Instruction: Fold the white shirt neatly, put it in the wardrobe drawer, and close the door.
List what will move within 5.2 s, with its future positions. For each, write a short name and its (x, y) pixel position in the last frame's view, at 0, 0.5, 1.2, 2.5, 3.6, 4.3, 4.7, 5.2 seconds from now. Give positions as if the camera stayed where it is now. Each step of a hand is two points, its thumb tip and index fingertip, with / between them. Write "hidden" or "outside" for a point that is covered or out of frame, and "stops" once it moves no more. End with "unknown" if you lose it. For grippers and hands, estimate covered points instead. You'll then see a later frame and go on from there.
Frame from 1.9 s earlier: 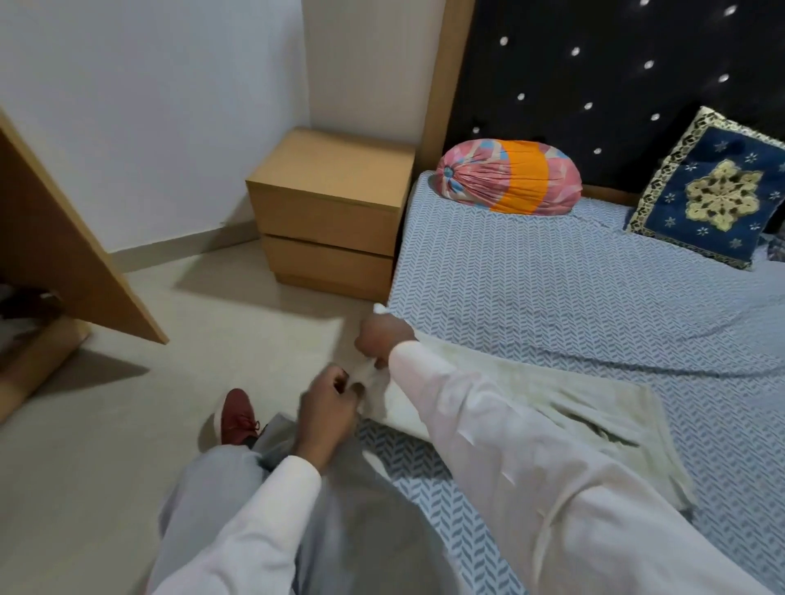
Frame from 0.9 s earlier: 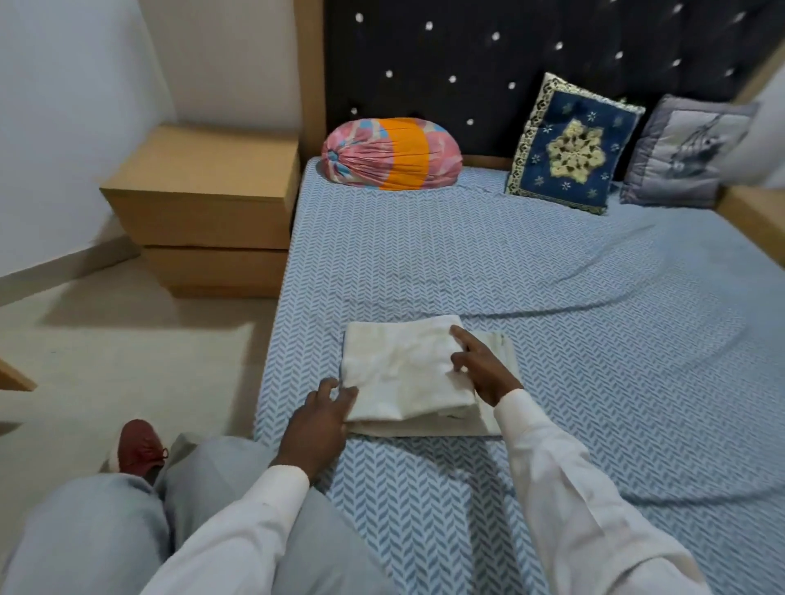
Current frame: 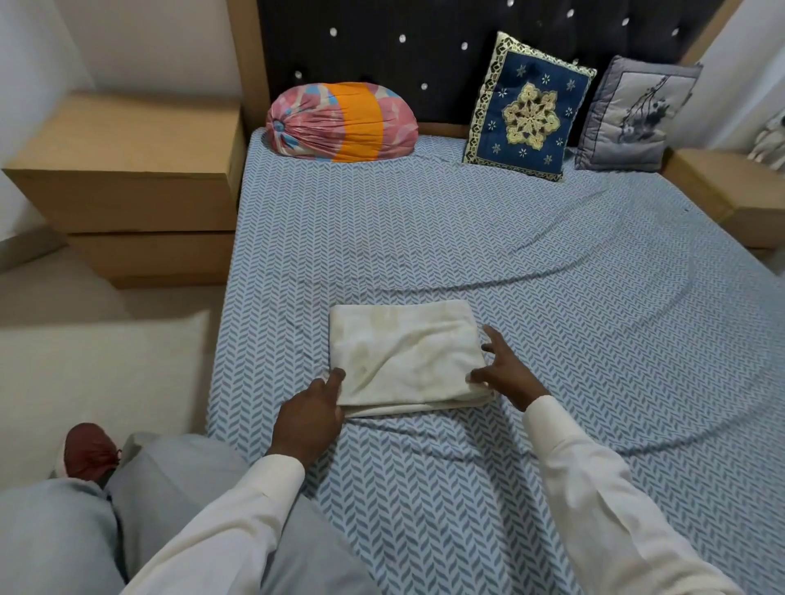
white shirt: (407, 356) (409, 359) (390, 368) (305, 371) (309, 357) (326, 368) (354, 420) (348, 387)
left hand: (340, 407)/(339, 369) (340, 419)/(342, 395) (345, 403)/(335, 393) (269, 377)/(275, 363) (367, 462)/(368, 430) (227, 354)/(244, 332) (284, 334)/(281, 339) (309, 431)/(281, 433)
right hand: (468, 378)/(484, 327) (476, 389)/(493, 345) (386, 347)/(386, 337) (287, 328)/(279, 328) (391, 310)/(379, 320) (433, 311)/(429, 300) (417, 333)/(427, 330) (396, 428)/(420, 428)

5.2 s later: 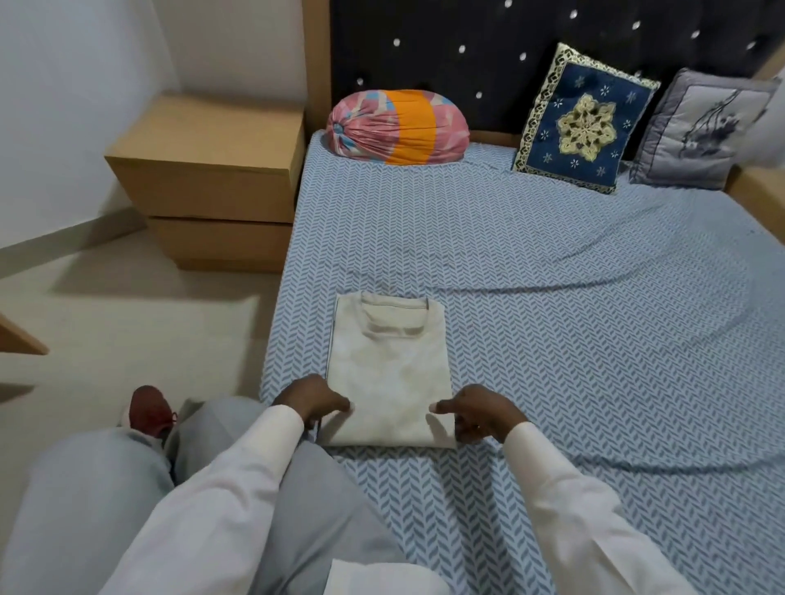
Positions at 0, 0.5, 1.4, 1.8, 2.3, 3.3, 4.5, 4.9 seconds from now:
white shirt: (390, 372) (388, 392) (387, 386) stops
left hand: (351, 408)/(325, 407) (335, 456)/(316, 445) (331, 311)/(331, 316) (341, 334)/(327, 349) (335, 452)/(322, 438) (361, 424)/(339, 395) (354, 377)/(348, 324) (354, 388)/(349, 332)
right hand: (432, 415)/(456, 419) (439, 454)/(457, 458) (441, 326)/(439, 327) (435, 341)/(443, 343) (437, 459)/(447, 438) (404, 407)/(416, 397) (423, 376)/(435, 329) (423, 385)/(424, 343)

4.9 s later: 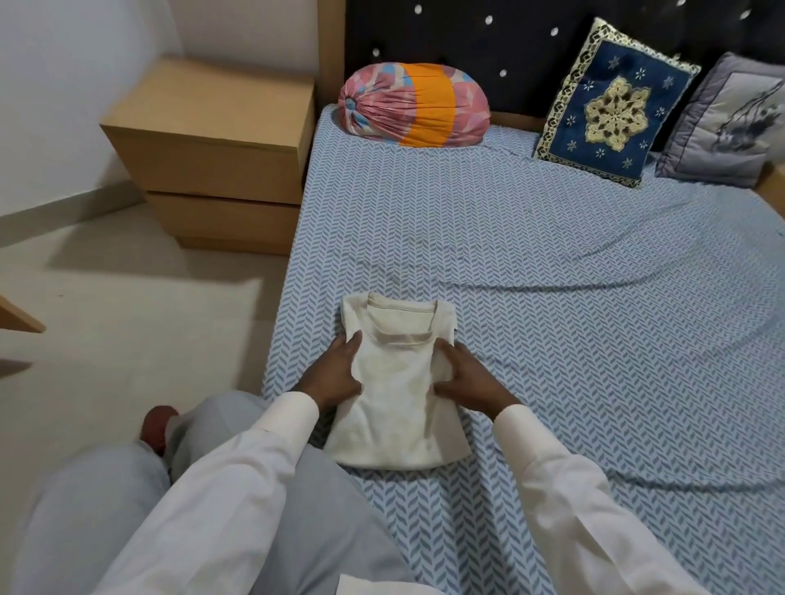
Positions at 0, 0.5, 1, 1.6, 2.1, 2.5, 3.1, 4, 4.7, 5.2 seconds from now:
white shirt: (397, 383) (334, 327) outside hidden hidden hidden hidden hidden hidden hidden
left hand: (363, 388)/(358, 328) (314, 341)/(325, 283) outside/(69, 110) unknown
right hand: (435, 388)/(436, 343) (401, 346)/(408, 293) (195, 208)/(224, 123) outside unknown

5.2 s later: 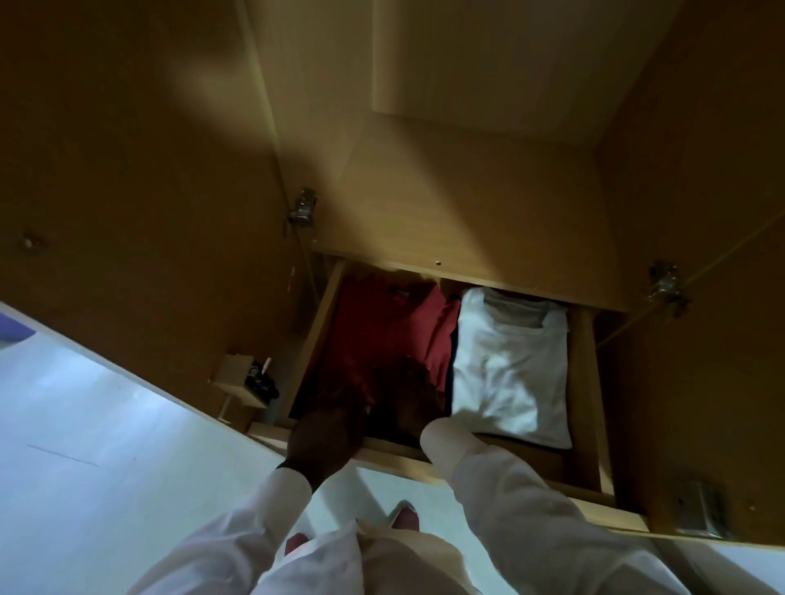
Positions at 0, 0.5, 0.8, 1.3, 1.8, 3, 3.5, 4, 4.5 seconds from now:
wooden wardrobe drawer: (444, 380) (444, 376) (446, 361) (442, 349) (452, 320) (378, 288) stops
wooden wardrobe door with sticker and keyhole: (711, 393) (711, 393) (711, 393) (711, 393) (711, 393) (711, 393) outside (779, 344) (720, 210)
left hand: (364, 409)/(363, 405) (367, 397)/(368, 381) (380, 357)/(380, 345) (392, 382)/(398, 385) (411, 316)/(413, 321) (507, 387)/(519, 380) (616, 488)/(638, 473) (584, 422)/(591, 377) (520, 320)/(511, 267)
right hand: (376, 395)/(382, 359) (383, 387)/(398, 341) (485, 386)/(487, 370) (523, 412)/(525, 417) (538, 343)/(534, 347) (564, 424)/(555, 415) (693, 524)/(722, 519) (646, 441)/(663, 401) (560, 290)/(547, 286)

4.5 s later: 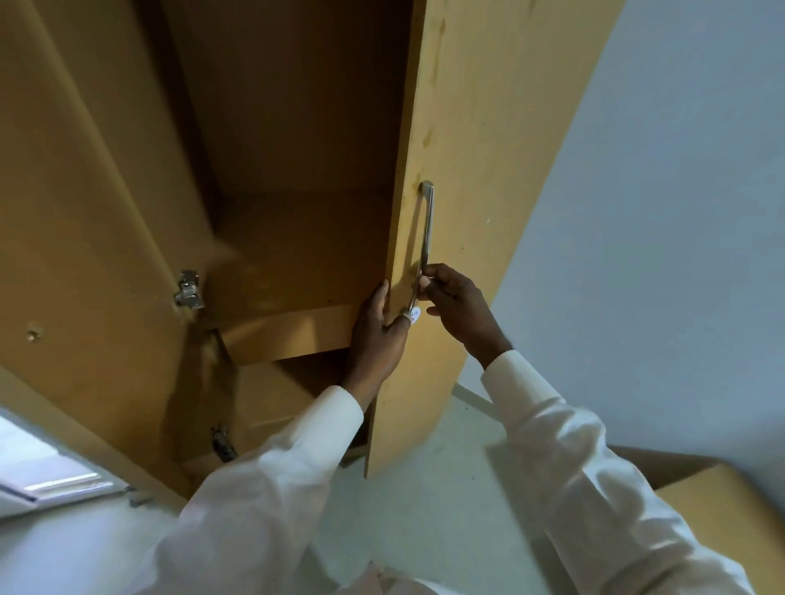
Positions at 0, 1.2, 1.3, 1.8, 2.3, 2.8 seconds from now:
wooden wardrobe door with sticker and keyhole: (472, 196) (420, 228) (420, 228) (420, 228) (420, 228) (479, 169)
plain wooden wardrobe door with handle: (80, 282) (80, 282) (120, 320) (180, 290) (239, 223) (238, 204)
left hand: (408, 311)/(387, 277) (234, 520)/(243, 517) (114, 538)/(127, 535) (115, 432)/(131, 412) (320, 318)/(325, 320) (347, 268)/(346, 286)
right hand: (424, 280)/(415, 280) (272, 418)/(264, 409) (229, 452)/(229, 448) (195, 468)/(205, 457) (357, 331)/(352, 324) (378, 243)/(380, 223)

